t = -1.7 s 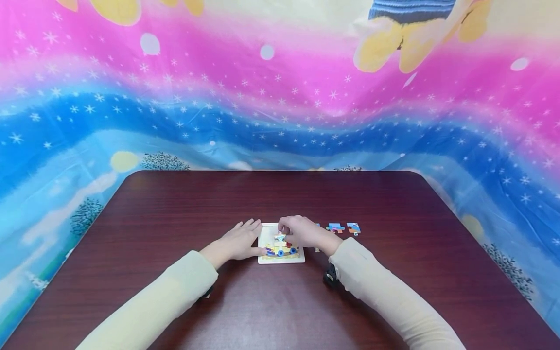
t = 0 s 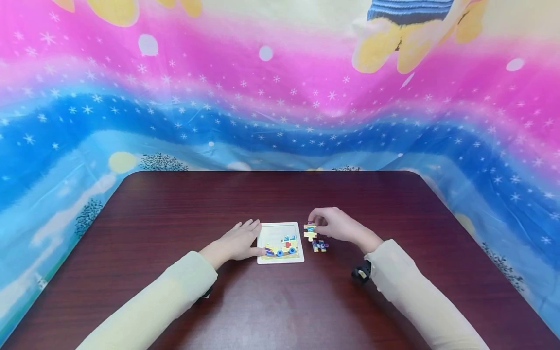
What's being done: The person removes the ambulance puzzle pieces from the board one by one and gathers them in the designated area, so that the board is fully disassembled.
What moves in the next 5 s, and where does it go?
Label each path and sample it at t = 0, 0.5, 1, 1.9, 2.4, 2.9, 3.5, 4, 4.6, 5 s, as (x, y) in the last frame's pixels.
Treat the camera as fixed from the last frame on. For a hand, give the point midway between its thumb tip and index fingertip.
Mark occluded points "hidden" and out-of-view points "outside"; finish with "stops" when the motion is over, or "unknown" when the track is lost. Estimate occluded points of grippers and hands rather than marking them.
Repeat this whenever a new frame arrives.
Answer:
yellow and blue center puzzle piece: (310, 231) (331, 234) (338, 244) stops
right hand: (314, 227) (336, 230) (343, 238) (342, 239) (335, 233) (310, 233) (295, 242) stops

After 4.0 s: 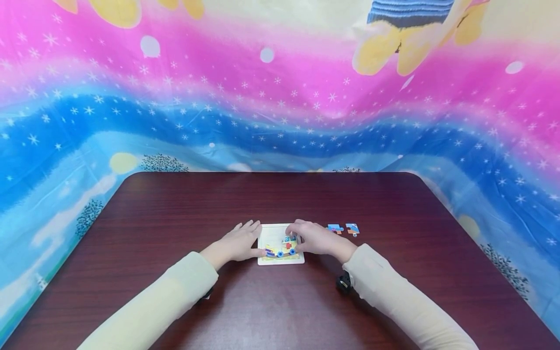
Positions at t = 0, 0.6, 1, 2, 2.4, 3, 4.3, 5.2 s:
puzzle piece with red cross and windows: (290, 242) (290, 241) (290, 241) (321, 227) (342, 228) (355, 238) (357, 244) hidden
right hand: (292, 245) (292, 244) (294, 242) (325, 228) (345, 231) (359, 240) (361, 246) (322, 234)

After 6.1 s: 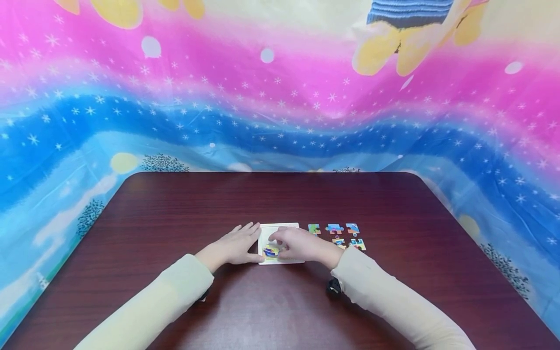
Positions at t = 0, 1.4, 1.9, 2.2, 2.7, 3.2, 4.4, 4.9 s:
yellow corner puzzle piece with purple stripe: (270, 253) (270, 251) (270, 251) (270, 250) (275, 245) (292, 240) (325, 266) (325, 265)
right hand: (277, 251) (274, 252) (274, 249) (274, 248) (278, 242) (295, 238) (328, 261) (327, 262)

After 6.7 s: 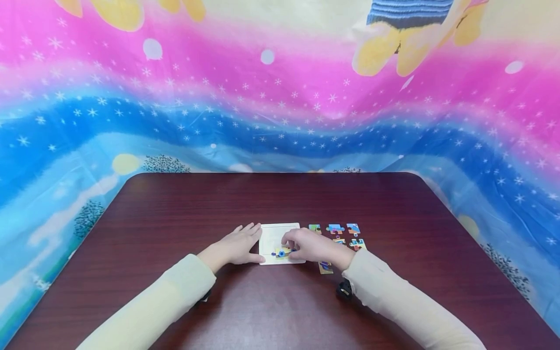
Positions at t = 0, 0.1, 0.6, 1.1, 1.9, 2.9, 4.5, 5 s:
yellow edge puzzle piece with blue wheel: (282, 254) (282, 254) (281, 254) (282, 253) (282, 251) (309, 244) (346, 264) (346, 264)
right hand: (289, 253) (289, 255) (289, 257) (289, 255) (290, 251) (318, 244) (354, 263) (354, 263)

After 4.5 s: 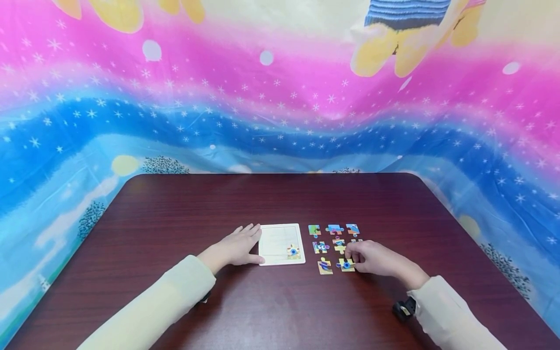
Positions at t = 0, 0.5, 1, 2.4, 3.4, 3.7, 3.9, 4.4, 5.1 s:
yellow corner puzzle piece with blue wheel: (293, 252) (293, 252) (293, 252) (293, 252) (293, 251) (293, 251) (293, 251) (294, 250) (318, 243)
right hand: (354, 263) (354, 264) (351, 258) (303, 257) (298, 254) (300, 253) (299, 254) (299, 253) (322, 245)

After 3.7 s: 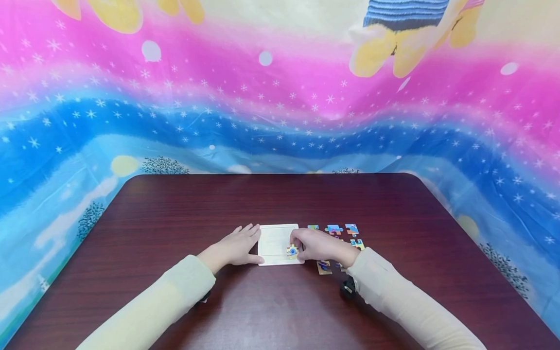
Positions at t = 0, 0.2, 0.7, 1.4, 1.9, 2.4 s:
yellow corner puzzle piece with blue wheel: (292, 251) (292, 251) (293, 250) (317, 243) (347, 249) hidden
right hand: (299, 253) (298, 254) (298, 253) (321, 244) (351, 249) unknown

